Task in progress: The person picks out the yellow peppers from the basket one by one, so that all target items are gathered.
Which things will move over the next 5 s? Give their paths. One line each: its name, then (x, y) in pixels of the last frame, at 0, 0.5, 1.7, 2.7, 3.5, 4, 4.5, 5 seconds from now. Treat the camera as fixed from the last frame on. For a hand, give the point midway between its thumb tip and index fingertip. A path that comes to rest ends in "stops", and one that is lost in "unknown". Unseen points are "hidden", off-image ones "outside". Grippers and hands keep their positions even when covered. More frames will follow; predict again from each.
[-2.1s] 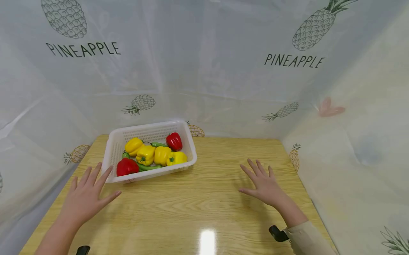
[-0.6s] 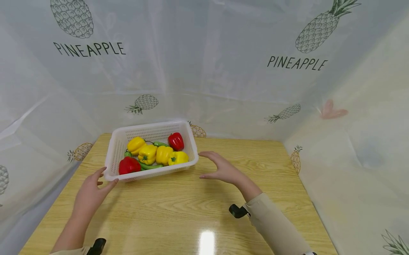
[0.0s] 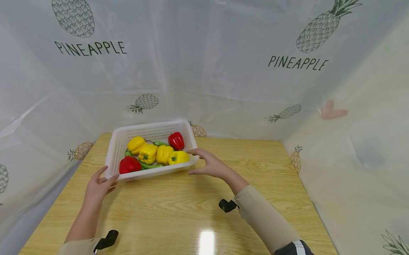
yellow bell pepper: (179, 158) (179, 158) (179, 158) (175, 157) (173, 156) (175, 155) (177, 153) (182, 149)
right hand: (187, 163) (180, 159) (174, 158) (177, 161) (175, 160) (175, 158) (177, 154) (182, 148)

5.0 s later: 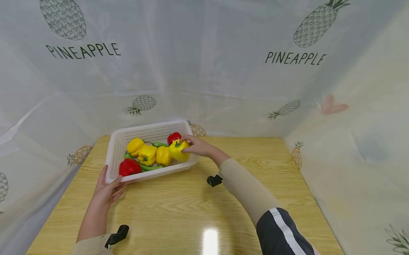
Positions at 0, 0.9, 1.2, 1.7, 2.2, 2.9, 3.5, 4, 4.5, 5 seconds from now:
yellow bell pepper: (180, 150) (188, 145) (194, 143) (202, 141) (206, 142) (208, 145) (207, 148) stops
right hand: (180, 149) (189, 148) (195, 145) (203, 141) (209, 138) (210, 143) (210, 149) (210, 149) (211, 149) (212, 144)

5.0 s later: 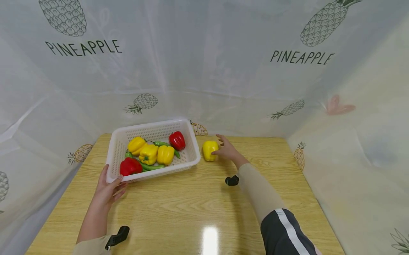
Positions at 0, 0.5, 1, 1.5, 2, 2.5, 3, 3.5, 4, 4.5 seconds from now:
right hand: (214, 144) (206, 137) (192, 136) (178, 143) (171, 148) (169, 151) (167, 153) (166, 153) (165, 156) (165, 159)

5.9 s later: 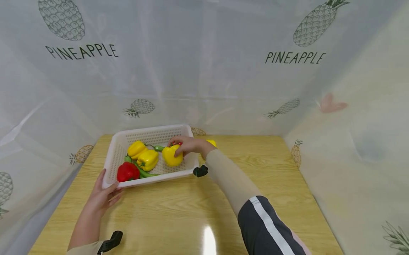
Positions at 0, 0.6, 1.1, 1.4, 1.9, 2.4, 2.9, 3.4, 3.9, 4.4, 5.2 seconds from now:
yellow bell pepper: (173, 156) (180, 152) (191, 148) (198, 146) (210, 147) (219, 147) (224, 148) (226, 151) stops
left hand: (109, 178) (104, 184) stops
right hand: (170, 154) (177, 148) (191, 143) (195, 144) (208, 143) (217, 143) (223, 146) (226, 150) (226, 151) stops

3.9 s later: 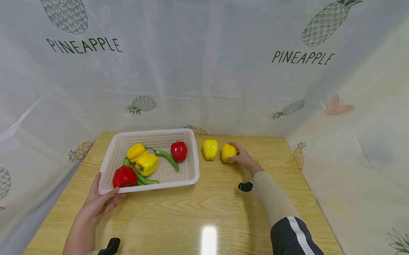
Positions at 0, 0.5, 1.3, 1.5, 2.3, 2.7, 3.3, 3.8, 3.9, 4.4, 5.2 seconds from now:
right hand: (228, 151) (229, 151) (231, 152) (231, 152) (225, 145) (208, 145) (186, 149) (170, 157) (168, 157) (160, 165) (152, 163)

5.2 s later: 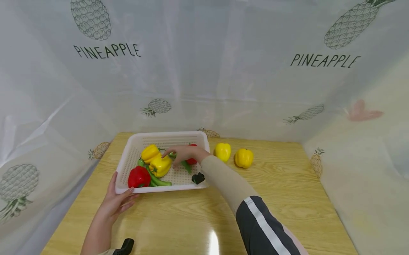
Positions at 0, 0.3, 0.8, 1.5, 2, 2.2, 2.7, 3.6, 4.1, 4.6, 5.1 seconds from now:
yellow bell pepper: (160, 166) (160, 166) (160, 166) (163, 166) (167, 168) (169, 168) (176, 173) (186, 169) (198, 165) (211, 164) (223, 167)
right hand: (166, 164) (162, 166) (158, 170) (160, 171) (166, 170) (167, 169) (173, 172) (186, 169) (200, 165) (214, 164) (227, 167)

